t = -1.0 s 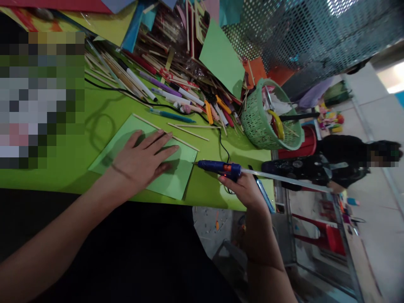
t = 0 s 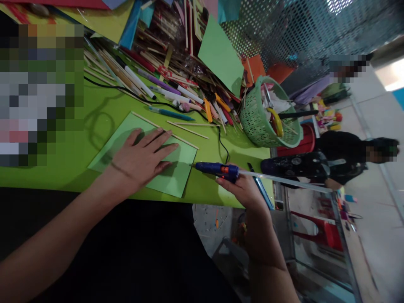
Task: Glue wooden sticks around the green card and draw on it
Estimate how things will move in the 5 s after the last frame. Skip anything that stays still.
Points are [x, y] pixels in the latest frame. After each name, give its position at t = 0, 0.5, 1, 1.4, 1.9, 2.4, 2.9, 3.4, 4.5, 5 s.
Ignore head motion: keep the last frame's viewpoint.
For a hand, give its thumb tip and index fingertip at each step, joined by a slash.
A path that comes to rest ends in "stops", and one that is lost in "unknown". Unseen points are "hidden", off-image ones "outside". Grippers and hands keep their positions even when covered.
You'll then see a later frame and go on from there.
blue hot glue gun: [221, 171] [221, 172] [221, 173] [222, 175] [220, 177] stops
left hand: [169, 159]/[176, 148] [169, 158]/[177, 148] [170, 159]/[176, 147] [170, 158]/[176, 147] [171, 162]/[177, 146] [170, 165]/[175, 145] [175, 166]/[176, 144] stops
right hand: [216, 178]/[221, 178] [216, 180]/[221, 180] [215, 181]/[223, 183] [216, 183]/[225, 185] [214, 185]/[223, 187] [213, 188]/[222, 189] [215, 188]/[223, 188] [217, 187]/[221, 182] stops

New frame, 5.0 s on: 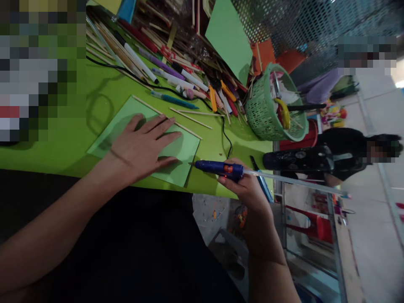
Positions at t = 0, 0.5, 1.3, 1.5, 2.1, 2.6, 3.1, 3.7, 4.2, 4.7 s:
blue hot glue gun: [224, 170] [223, 162] [224, 168] [222, 170] [222, 172] [221, 175] [221, 177] [220, 180] stops
right hand: [217, 177]/[223, 174] [216, 170]/[222, 168] [217, 176]/[225, 175] [216, 177]/[224, 177] [216, 180]/[225, 180] [214, 182]/[222, 181] [214, 185]/[223, 184] [213, 189]/[224, 188] [215, 186]/[226, 188] [214, 190]/[225, 190]

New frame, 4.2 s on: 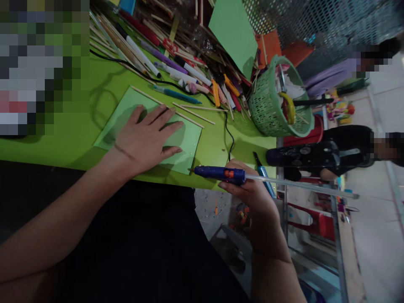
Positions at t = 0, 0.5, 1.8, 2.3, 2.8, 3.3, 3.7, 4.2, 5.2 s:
green card with stick edging: [152, 131] [152, 131] [132, 143] [157, 161] [169, 156] stops
blue hot glue gun: [226, 174] [224, 176] [256, 140] [253, 137] stops
short wooden stick: [194, 114] [194, 114] [194, 114] [194, 114] [191, 115] [187, 116] [183, 122] stops
left hand: [178, 145]/[180, 123] [178, 145]/[180, 123] [145, 110]/[140, 114] [145, 123]/[146, 121] [148, 133]/[151, 125] [153, 128]/[159, 123] [153, 129]/[158, 123] [152, 128]/[158, 123] [153, 126]/[163, 113]
right hand: [217, 181]/[229, 182] [217, 185]/[227, 185] [256, 149]/[254, 148] [222, 127]/[217, 124] [212, 118]/[208, 120] [210, 123]/[207, 126] [208, 130]/[205, 133] [209, 131]/[205, 133] [209, 129]/[203, 130]

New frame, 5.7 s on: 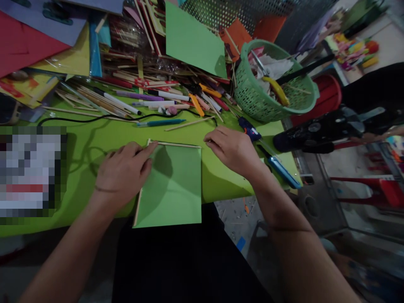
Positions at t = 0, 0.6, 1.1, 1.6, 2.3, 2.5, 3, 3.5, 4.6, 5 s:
left hand: [148, 159]/[154, 143] [147, 159]/[153, 144] [147, 159]/[153, 145] [148, 160]/[155, 146] [148, 159]/[153, 144] [149, 159]/[152, 146] [150, 160]/[152, 145] [148, 158]/[151, 144] [147, 188]/[158, 174] [139, 178]/[153, 165]
right hand: [209, 141]/[205, 144] [203, 157]/[194, 149] [203, 158]/[193, 149] [202, 159]/[194, 150] [199, 159]/[188, 148] [196, 160]/[187, 149] [194, 162]/[187, 148] [203, 157]/[196, 142] [220, 149]/[218, 134] [219, 147]/[216, 134]

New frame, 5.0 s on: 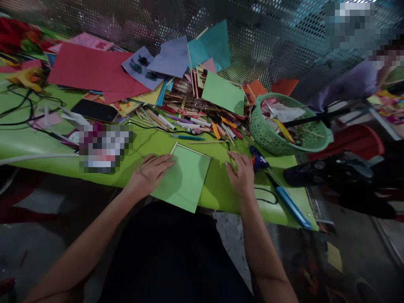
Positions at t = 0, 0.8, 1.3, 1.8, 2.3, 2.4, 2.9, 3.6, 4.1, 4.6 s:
green card with stick edging: [184, 176] [180, 175] [183, 174] [186, 171] [187, 171] stops
short wooden stick: [194, 150] [176, 146] [174, 147] [168, 151] [166, 154] [166, 153] [161, 158] stops
long wooden stick: hidden hidden hidden hidden hidden hidden hidden hidden [183, 103] [191, 146]
red and white chopstick wrapper: hidden hidden hidden hidden hidden hidden hidden [171, 97] [164, 96] [165, 105]
left hand: [164, 169]/[175, 164] [165, 174]/[174, 169] [168, 177]/[178, 169] [174, 180]/[182, 170] [177, 181]/[183, 173] [176, 179]/[183, 172] [173, 124]/[179, 118] [163, 115]/[165, 106] [168, 103]/[174, 103] [173, 124]/[172, 127]
right hand: [227, 162]/[227, 152] [227, 161]/[225, 154] [229, 157]/[225, 153] [215, 134]/[210, 132] [197, 112]/[193, 114] [196, 111]/[192, 113] [193, 86]/[193, 87] [199, 112]/[194, 113] [194, 112]/[190, 113] [201, 150]/[198, 150]

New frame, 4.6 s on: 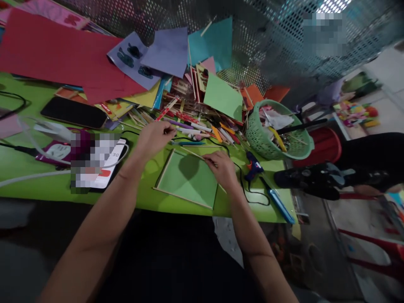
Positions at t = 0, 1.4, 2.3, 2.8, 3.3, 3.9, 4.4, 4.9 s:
long wooden stick: [194, 155] [202, 145] [198, 157] [198, 157] [198, 158] [205, 153] [212, 143] [219, 136]
left hand: [175, 132]/[173, 135] [178, 149]/[176, 150] [177, 149]/[175, 150] [178, 149]/[175, 150] [180, 145]/[177, 147] [180, 133]/[180, 137] [183, 143]/[179, 145] [204, 133]/[205, 131]
right hand: [206, 159]/[201, 158] [224, 151]/[219, 149] [224, 166]/[221, 167] [224, 165]/[221, 167] [223, 166]/[221, 168] [233, 160]/[231, 162] [246, 146]/[244, 148] [240, 139]/[240, 142]

